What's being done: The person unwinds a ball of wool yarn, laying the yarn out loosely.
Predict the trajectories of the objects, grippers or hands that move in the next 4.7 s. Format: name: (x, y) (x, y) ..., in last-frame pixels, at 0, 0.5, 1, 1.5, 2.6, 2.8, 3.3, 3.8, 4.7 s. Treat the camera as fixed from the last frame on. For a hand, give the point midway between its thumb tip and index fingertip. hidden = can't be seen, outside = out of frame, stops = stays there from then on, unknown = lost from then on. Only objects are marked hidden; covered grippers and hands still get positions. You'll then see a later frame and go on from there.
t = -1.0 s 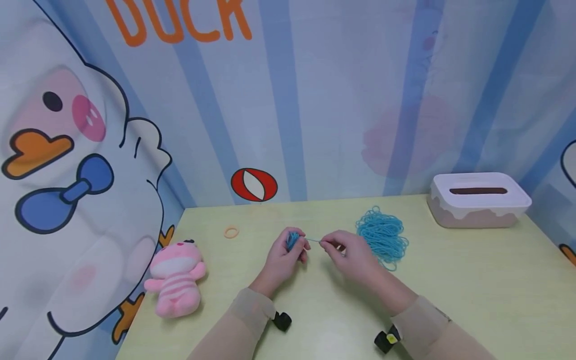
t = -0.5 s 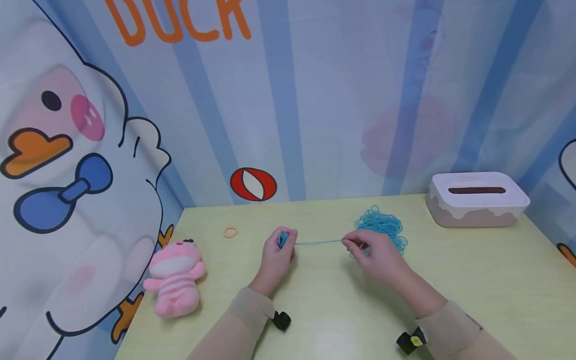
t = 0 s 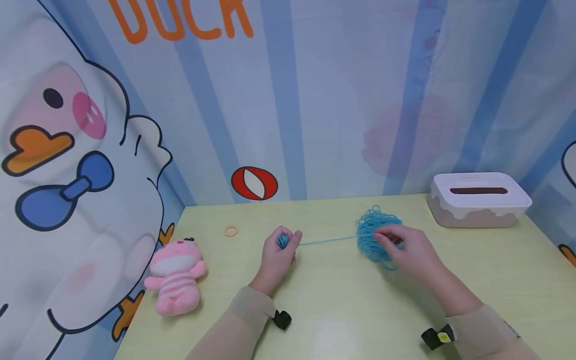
left hand: (296, 233) (295, 226) (298, 223) (298, 224) (298, 228) (298, 224) (297, 226) (288, 223) (296, 224)
right hand: (367, 232) (389, 235) (374, 231) (308, 244) (352, 234) (358, 234) (374, 235) (390, 236) (309, 243)

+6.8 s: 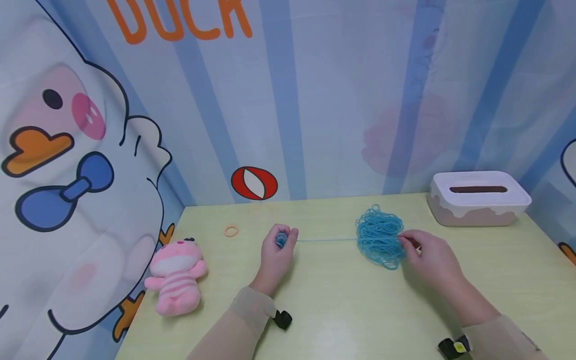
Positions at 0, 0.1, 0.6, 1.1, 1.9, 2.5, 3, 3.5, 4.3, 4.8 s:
small ball of blue yarn: (281, 239) (282, 239) (286, 239) (287, 239) (292, 236) stops
right hand: (389, 236) (390, 237) (321, 232) (310, 237) (350, 230) (382, 233) (380, 236) (310, 235) (337, 231) (354, 221)

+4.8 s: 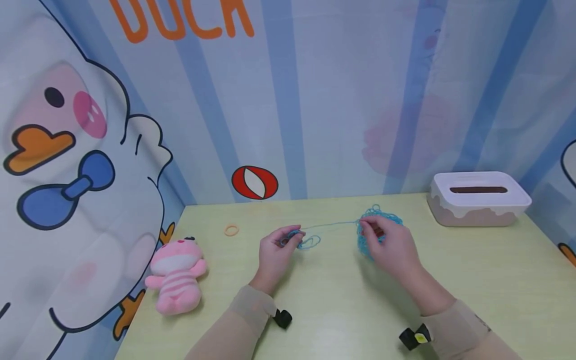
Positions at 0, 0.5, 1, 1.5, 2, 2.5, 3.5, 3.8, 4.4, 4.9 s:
left hand: (300, 227) (297, 226) (296, 224) (297, 224) (295, 223) (298, 225) (294, 224) (295, 222) (286, 221) (279, 220)
right hand: (354, 221) (377, 220) (396, 238) (323, 244) (311, 245) (336, 229) (356, 226) (362, 226) (380, 222) (401, 230)

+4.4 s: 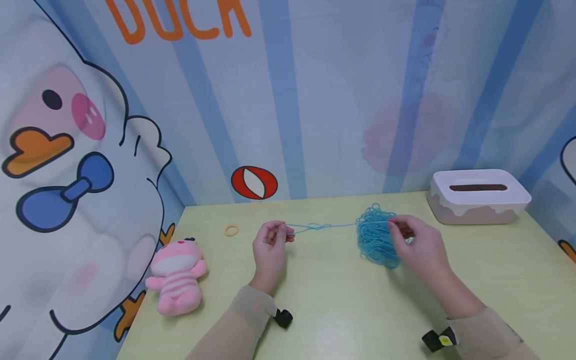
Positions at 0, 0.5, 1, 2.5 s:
right hand: (380, 221) (401, 228) (368, 229) (357, 222)

